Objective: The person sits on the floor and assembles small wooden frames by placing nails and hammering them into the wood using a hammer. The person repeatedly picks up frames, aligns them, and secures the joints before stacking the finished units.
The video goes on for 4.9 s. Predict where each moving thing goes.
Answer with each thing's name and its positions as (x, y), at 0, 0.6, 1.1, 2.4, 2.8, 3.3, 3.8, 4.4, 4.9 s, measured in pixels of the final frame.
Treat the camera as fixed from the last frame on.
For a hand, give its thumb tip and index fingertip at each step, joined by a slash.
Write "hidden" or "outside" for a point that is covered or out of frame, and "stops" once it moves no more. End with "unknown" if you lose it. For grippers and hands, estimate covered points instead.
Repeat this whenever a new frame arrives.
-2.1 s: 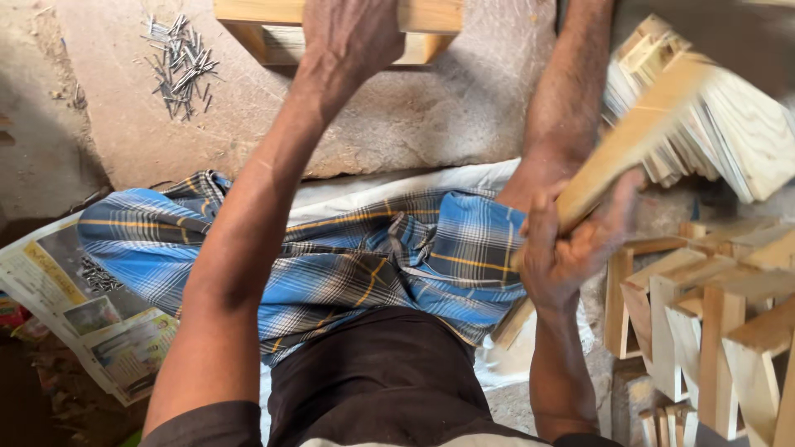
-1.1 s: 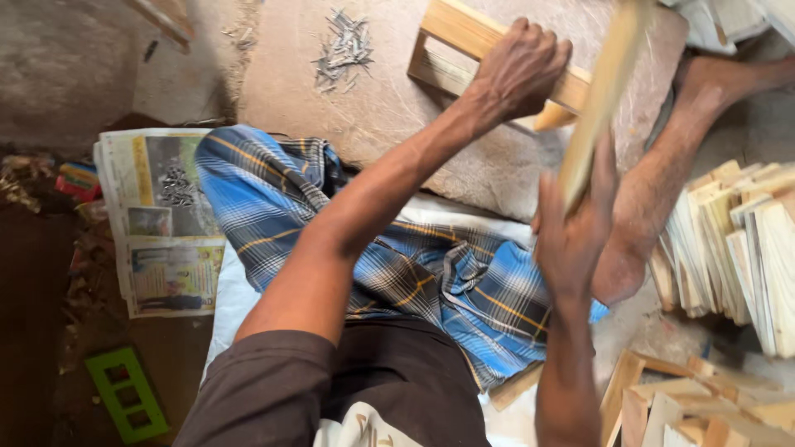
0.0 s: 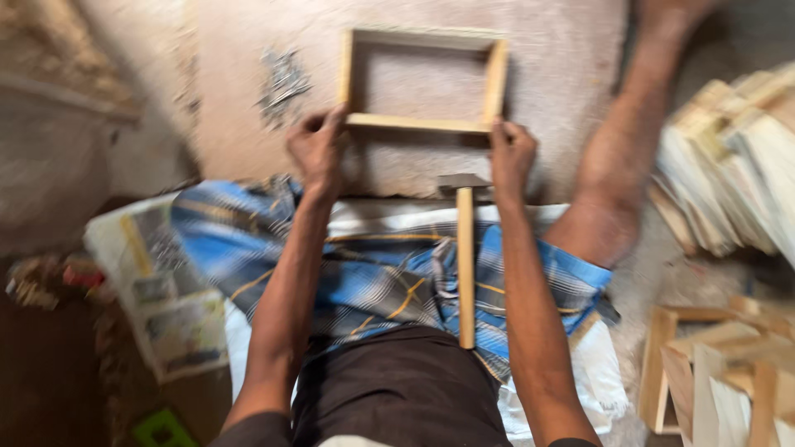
hammer with wooden handle: (465, 251) (465, 251) (465, 251) (465, 251) (465, 251) (506, 265) (558, 218) (479, 291) (479, 291)
rectangular wooden frame: (424, 81) (448, 105) stops
wooden slat panel with grey stripe: hidden outside outside (606, 148) (475, 155) (483, 142) (451, 152) (422, 96) (426, 91)
left hand: (341, 114)/(342, 121) (327, 149)/(317, 137) (520, 216)/(515, 216) (551, 223)/(548, 198) (418, 178)/(425, 145) (430, 137)/(430, 135) (427, 135)/(432, 133) (406, 112)/(398, 100) (379, 147)/(358, 125)
right hand: (500, 126)/(491, 134) (794, 240)/outside outside (675, 264)/(708, 247) (695, 246)/(761, 232) (496, 273)/(525, 230) (533, 257)/(559, 224) (492, 230)/(508, 203) (479, 158)/(509, 116)

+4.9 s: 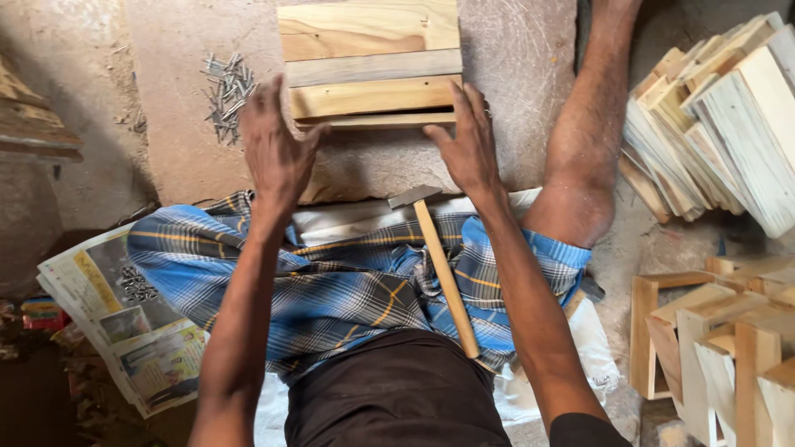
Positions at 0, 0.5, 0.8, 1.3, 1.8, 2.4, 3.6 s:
rectangular wooden frame: (375, 119) (390, 113) (390, 112) (390, 103) (363, 125) (359, 105) (374, 124)
wooden slat panel with grey stripe: (370, 60) (385, 69) (384, 69) (391, 65) (368, 71) (362, 51) (377, 76)
left hand: (328, 125)/(302, 102) (318, 117)/(309, 91) (311, 99)/(300, 92) (257, 105)/(242, 88) (291, 64)/(273, 24) (305, 122)/(299, 127) (293, 136)/(290, 148)
right hand: (434, 128)/(459, 81) (460, 115)/(463, 93) (458, 110)/(461, 91) (465, 103)/(463, 91) (451, 131)/(448, 112) (464, 116)/(460, 107) (465, 136)/(465, 126)

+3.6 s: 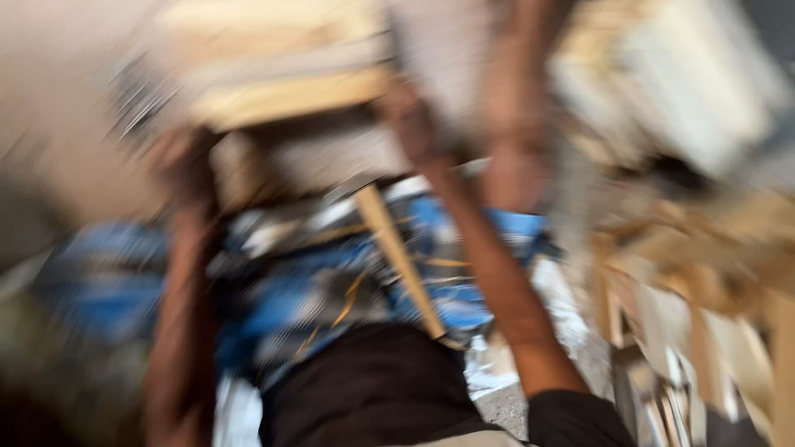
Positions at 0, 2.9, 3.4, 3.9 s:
hammer with wooden handle: (396, 255) (405, 155) (408, 136) (546, 210)
right hand: (391, 107)/(389, 97) (400, 185)/(419, 132) (398, 169)/(403, 128) (417, 193)/(416, 167)

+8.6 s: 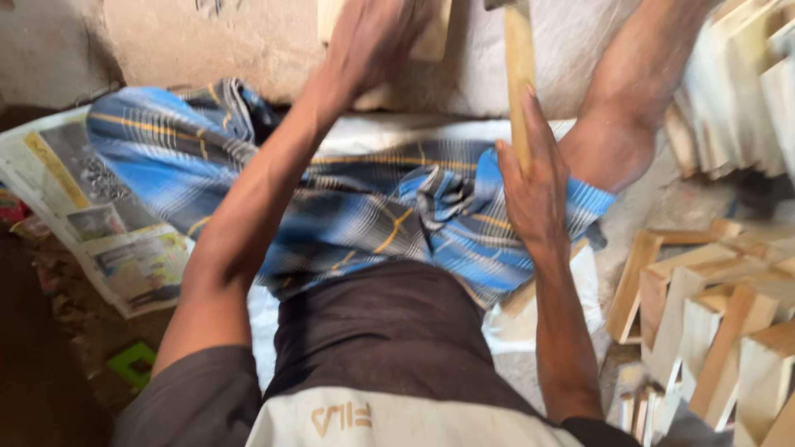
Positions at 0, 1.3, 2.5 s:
hammer with wooden handle: (520, 89) (487, 108) (527, 175)
rectangular wooden frame: (388, 31) (377, 9) outside
wooden slat panel with grey stripe: (388, 19) outside outside
left hand: (411, 24)/(419, 4) outside outside
right hand: (501, 143)/(533, 95) (470, 166)/(504, 113) (453, 46)/outside

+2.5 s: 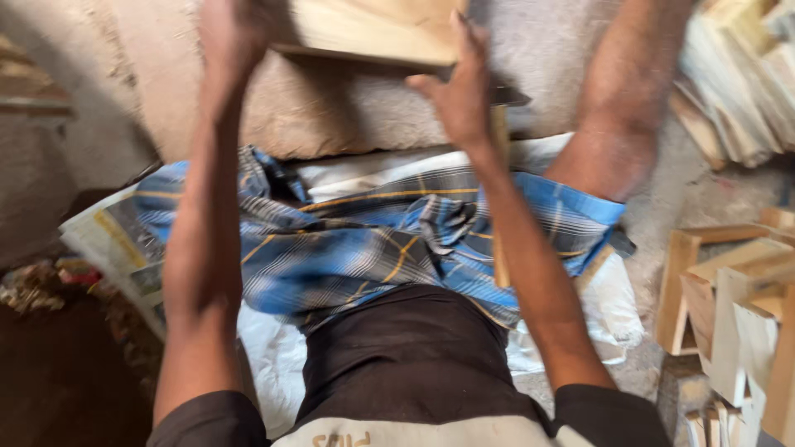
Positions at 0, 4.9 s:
hammer with wooden handle: (501, 186) (475, 93)
left hand: (315, 33)/(284, 0) (388, 17)/(388, 17)
right hand: (411, 81)/(447, 16) (472, 147)/(486, 103)

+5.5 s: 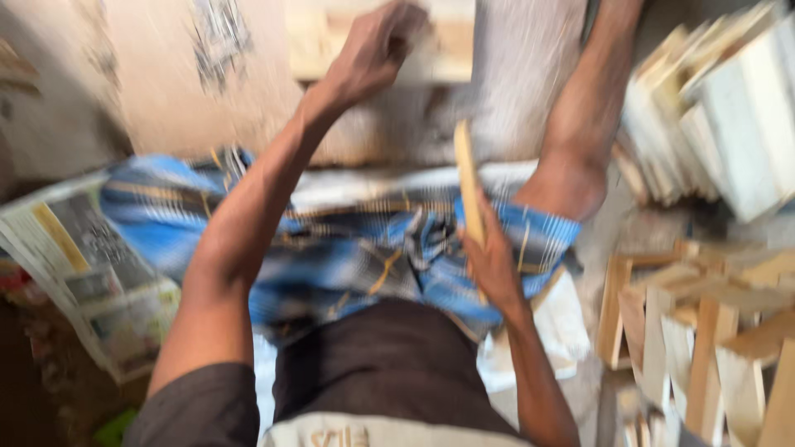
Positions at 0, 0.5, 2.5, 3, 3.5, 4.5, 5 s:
hammer with wooden handle: (470, 192) hidden (489, 187) (503, 155) (524, 142) (582, 141) (499, 183)
rectangular wooden frame: (383, 52) (440, 79) hidden hidden hidden (411, 93) (407, 92)
wooden slat panel with grey stripe: (383, 31) (449, 31) hidden hidden hidden (411, 87) (410, 76)
left hand: (395, 47)/(410, 27) (384, 52)/(373, 9) unknown
right hand: (468, 227)/(484, 193) (437, 82)/(464, 64) (477, 220)/(505, 180) (492, 187)/(515, 147) (512, 192)/(539, 156) (518, 174)/(545, 152) (491, 223)/(508, 191)

